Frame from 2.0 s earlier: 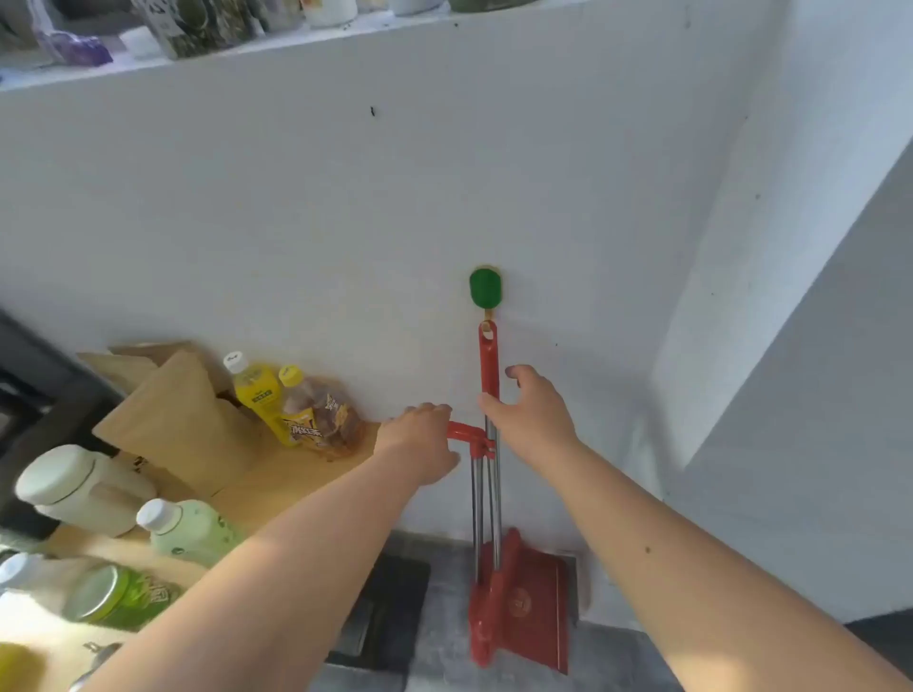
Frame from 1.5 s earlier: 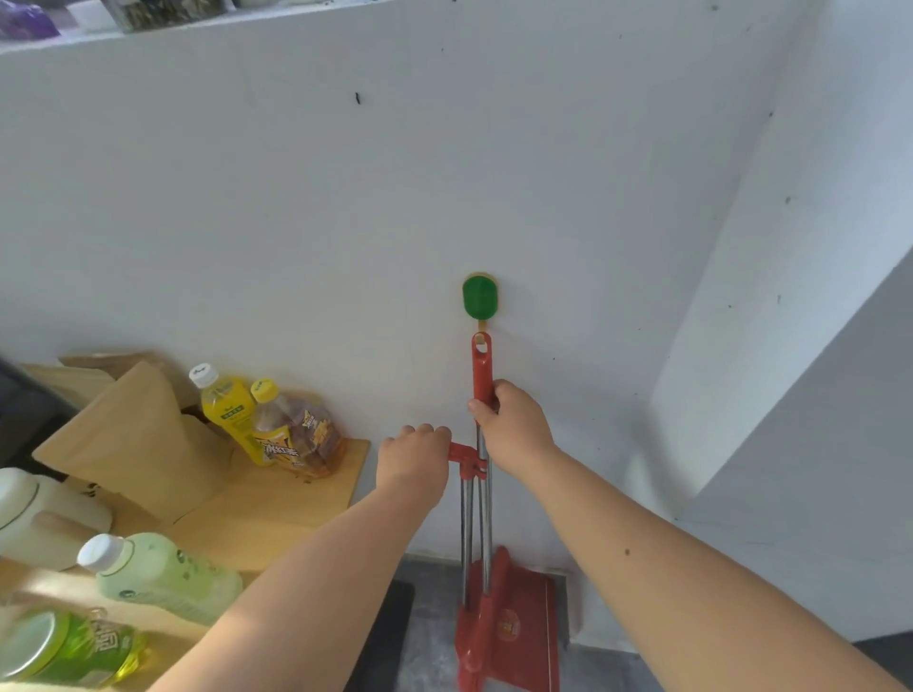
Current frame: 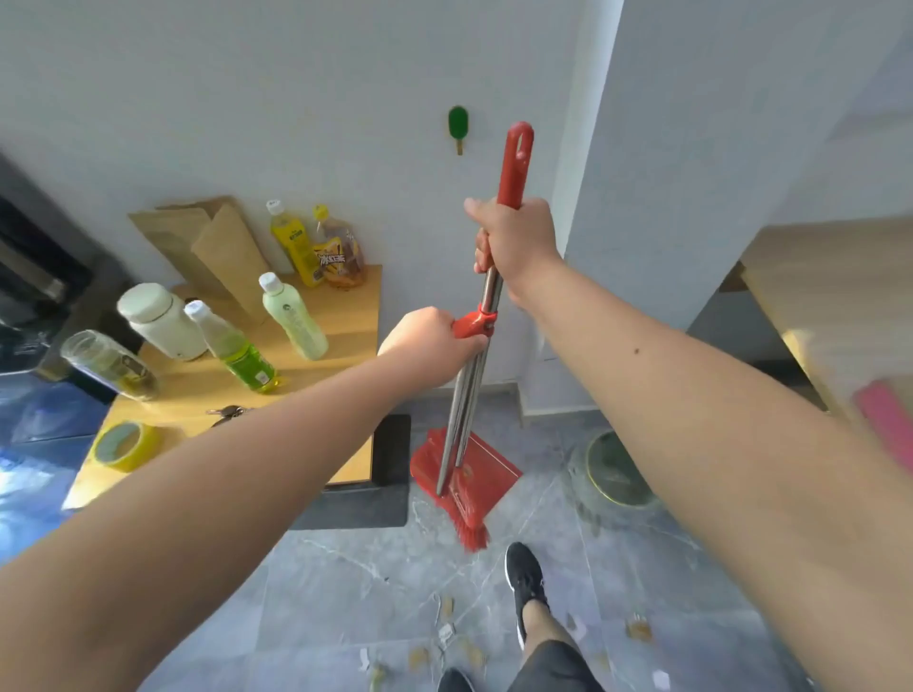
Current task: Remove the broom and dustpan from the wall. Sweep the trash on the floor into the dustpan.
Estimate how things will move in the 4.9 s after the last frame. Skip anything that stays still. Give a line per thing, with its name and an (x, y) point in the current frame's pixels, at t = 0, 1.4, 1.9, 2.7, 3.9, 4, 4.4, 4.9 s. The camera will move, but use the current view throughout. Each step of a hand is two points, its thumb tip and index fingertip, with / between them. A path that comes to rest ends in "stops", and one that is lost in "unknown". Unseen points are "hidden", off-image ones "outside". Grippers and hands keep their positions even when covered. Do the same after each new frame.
red broom with metal shaft: (476, 364) outside outside outside outside outside outside outside
red long-handled dustpan: (468, 468) outside outside outside outside outside outside outside
pile of paper and cardboard scraps: (456, 645) (456, 645) (456, 645) (456, 645) (456, 645) (456, 645) (456, 645) outside
left hand: (483, 339)/(453, 360) outside outside unknown
right hand: (469, 209)/(490, 222) (756, 690)/(704, 651) outside outside outside outside outside outside

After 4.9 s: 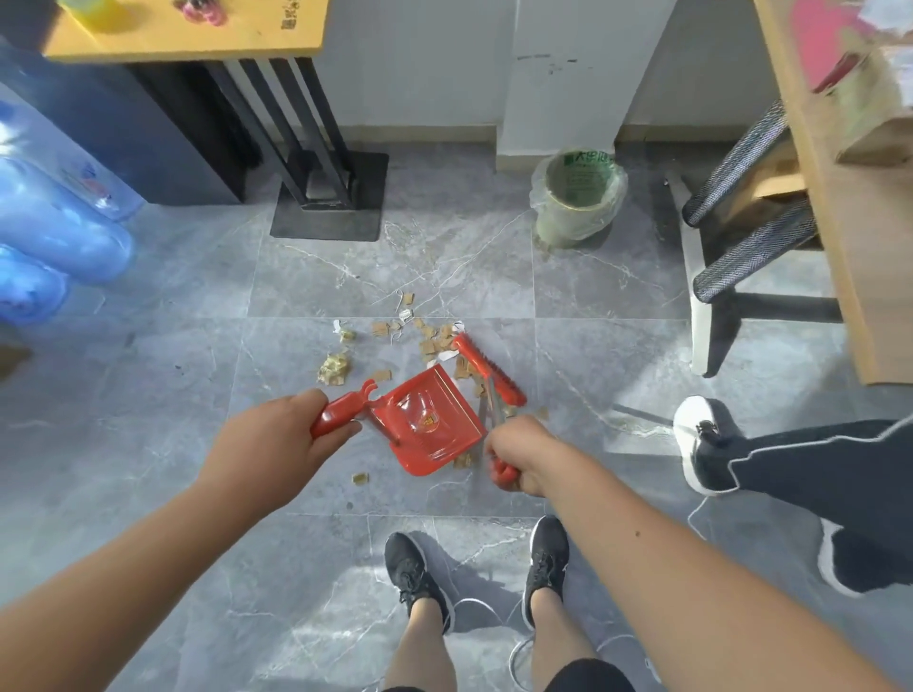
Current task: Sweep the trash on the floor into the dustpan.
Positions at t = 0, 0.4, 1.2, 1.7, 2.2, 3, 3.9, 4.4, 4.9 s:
red broom with metal shaft: (494, 401) (407, 393) (380, 336) (386, 415) (394, 357) (436, 413) (620, 486) (533, 518) (409, 493)
red long-handled dustpan: (422, 419) (304, 437) (237, 400) (249, 416) (239, 441) (301, 452) (446, 501) (413, 533) (298, 514)
pile of paper and cardboard scraps: (439, 351) (416, 371) (411, 367) (432, 406) (421, 399) (427, 407) (480, 428) (436, 406) (413, 416)
left hand: (355, 418)/(309, 435) (253, 439)/(204, 458) (181, 426)/(167, 439) (200, 428)/(156, 450) (173, 454)/(123, 482) (244, 429)/(192, 461) (407, 445)/(348, 455) (371, 472)/(311, 484) (244, 478)/(176, 510)
right hand: (505, 460)/(488, 445) (430, 446)/(424, 433) (399, 381)/(393, 379) (437, 475)/(427, 473) (430, 411)/(425, 413) (480, 486)/(471, 482) (614, 529)/(615, 517) (527, 578)/(522, 554) (409, 546)/(402, 529)

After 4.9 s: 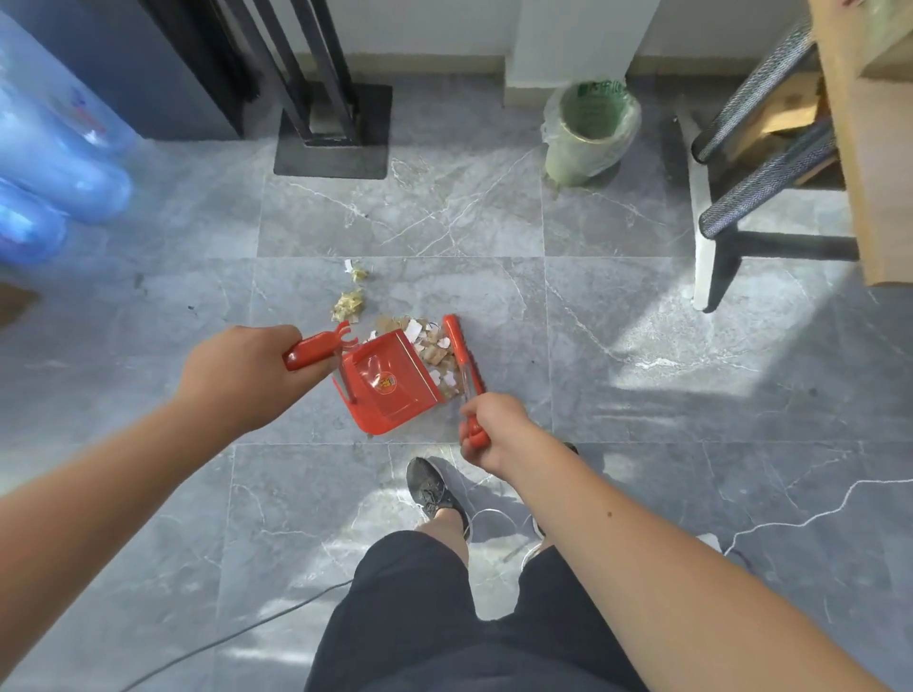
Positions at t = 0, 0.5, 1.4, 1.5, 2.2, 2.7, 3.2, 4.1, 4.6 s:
red broom with metal shaft: (468, 378) (414, 318) (333, 275) (345, 282) (421, 321) (407, 318) (319, 427) (380, 420) (429, 377)
red long-handled dustpan: (384, 382) (305, 371) (233, 331) (234, 332) (306, 372) (335, 426) (267, 532) (258, 542) (294, 464)
pile of paper and cardboard scraps: (431, 350) (379, 325) (351, 315) (356, 314) (411, 347) (414, 366) (392, 418) (381, 401) (403, 370)
left hand: (336, 349)/(279, 375) (237, 336)/(185, 372) (156, 331)/(107, 371) (156, 330)/(109, 371) (202, 361)/(152, 406) (212, 417)/(163, 465) (162, 542)/(89, 619) (180, 541)/(115, 610) (223, 452)/(166, 504)
right hand: (470, 423)/(463, 409) (420, 366)/(416, 358) (380, 306)/(376, 309) (394, 306)/(392, 308) (478, 321)/(480, 322) (461, 330)/(454, 335) (368, 411)/(369, 409) (420, 389)/(419, 393) (477, 354)/(475, 359)

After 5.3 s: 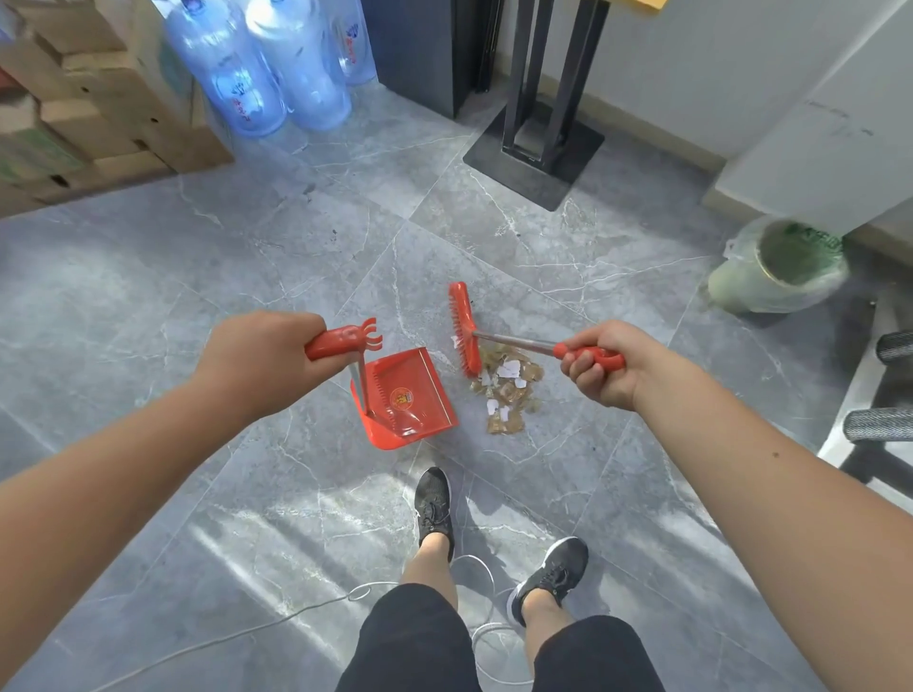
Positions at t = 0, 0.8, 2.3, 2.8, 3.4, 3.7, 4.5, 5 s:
red broom with metal shaft: (514, 341) (499, 340) (548, 395) (549, 378) (534, 413) (504, 410) (456, 414) (488, 418)
red long-handled dustpan: (398, 398) (370, 375) (428, 389) (438, 376) (427, 378) (422, 381) (409, 387) (408, 387)
pile of paper and cardboard scraps: (505, 385) (486, 371) (512, 388) (509, 382) (499, 383) (480, 382) (421, 390) (422, 396)
left hand: (357, 352)/(298, 362) (342, 327)/(289, 339) (384, 348)/(334, 350) (407, 345)/(358, 347) (387, 345)/(367, 345) (400, 350)/(372, 351) (369, 349)/(343, 350) (364, 359)/(338, 357)
right hand: (562, 353)/(558, 353) (544, 365)/(536, 365) (613, 456)/(605, 455) (580, 438)/(571, 435) (522, 472)/(514, 463) (491, 464)/(488, 459) (469, 484)/(465, 473) (496, 467)/(497, 470)

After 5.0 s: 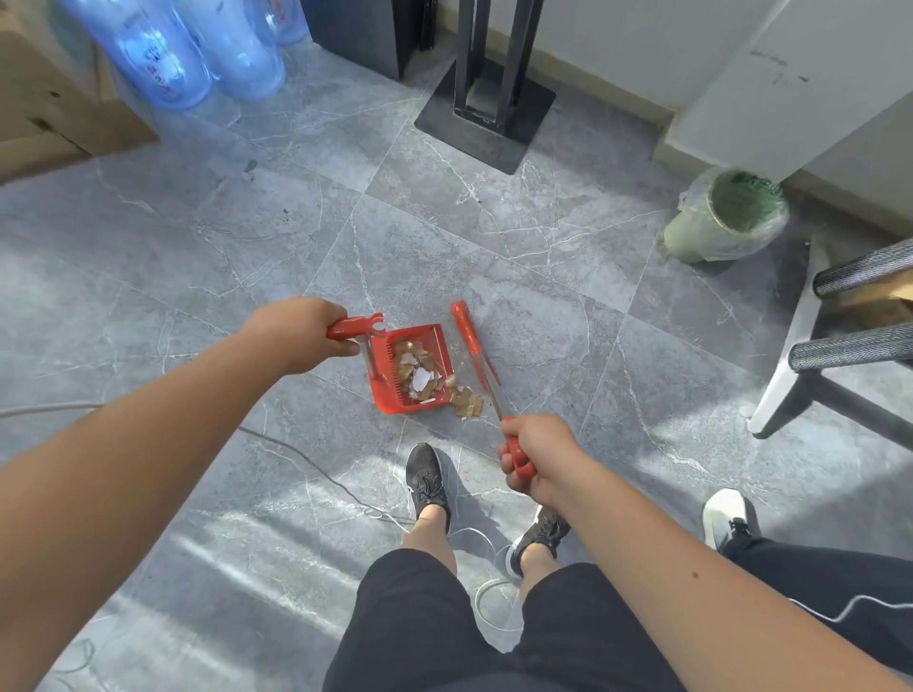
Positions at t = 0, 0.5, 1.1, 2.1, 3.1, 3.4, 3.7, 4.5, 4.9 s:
red broom with metal shaft: (492, 390) (498, 423) (473, 433) (377, 418) (373, 424) (356, 430) (376, 422) (514, 322) (585, 317)
red long-handled dustpan: (407, 368) (395, 380) (379, 387) (330, 395) (329, 406) (329, 407) (338, 404) (448, 286) (523, 264)
pile of paper and cardboard scraps: (424, 375) (411, 386) (396, 391) (341, 398) (341, 404) (328, 409) (345, 404) (457, 287) (533, 265)
left hand: (357, 344)/(331, 345) (339, 352)/(309, 348) (304, 367)/(274, 364) (265, 382)/(238, 380) (245, 414)/(223, 419) (251, 418)/(223, 428) (254, 401)/(222, 415) (371, 262)/(340, 272) (458, 229)/(423, 239)
right hand: (505, 436)/(509, 439) (497, 465)/(494, 463) (456, 484)/(450, 478) (382, 472)/(376, 470) (379, 483)/(370, 474) (368, 487)/(360, 485) (392, 480)/(382, 480) (525, 383)/(526, 383) (597, 380)/(594, 378)

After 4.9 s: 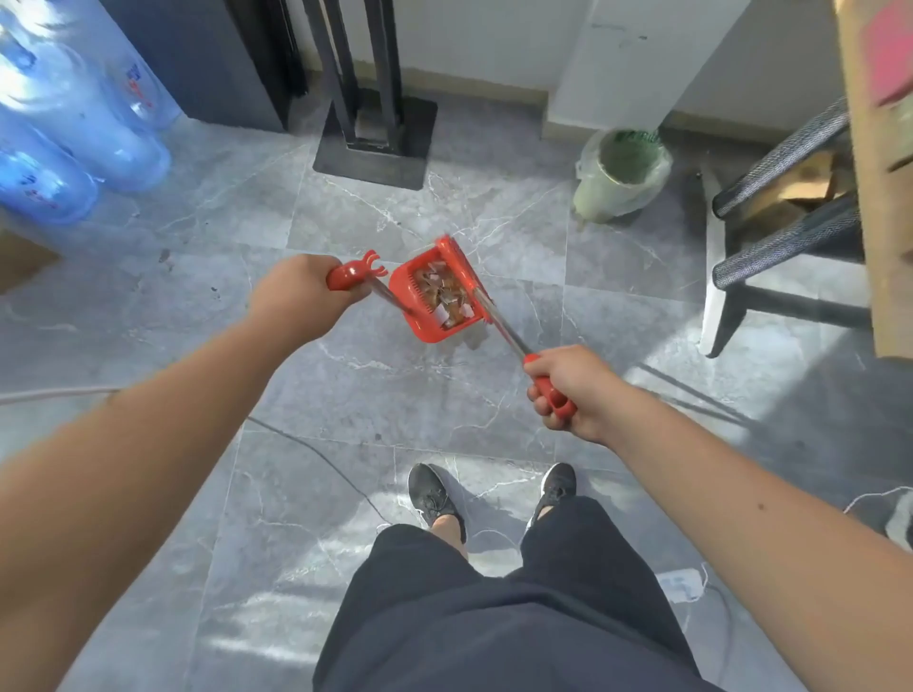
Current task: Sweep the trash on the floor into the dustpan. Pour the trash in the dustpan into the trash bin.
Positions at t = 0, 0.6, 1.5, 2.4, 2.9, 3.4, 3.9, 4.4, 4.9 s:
red broom with metal shaft: (501, 324) (464, 368) (553, 242) (839, 72) outside outside outside outside outside
red long-handled dustpan: (435, 294) (392, 351) (484, 224) (750, 47) outside outside outside outside outside
pile of paper and cardboard scraps: (444, 293) (399, 348) (493, 224) (756, 49) outside outside outside outside outside
left hand: (368, 282)/(340, 300) (333, 317)/(303, 339) (439, 183)/(406, 204) outside outside outside outside outside outside
right hand: (528, 374)/(525, 374) (497, 398)/(499, 398) (578, 278)/(582, 277) (856, 113)/(872, 108) (869, 22)/(868, 27) (854, 23)/(855, 21) (853, 33)/(853, 29) (854, 32)/(860, 28) (855, 32)/(864, 25)

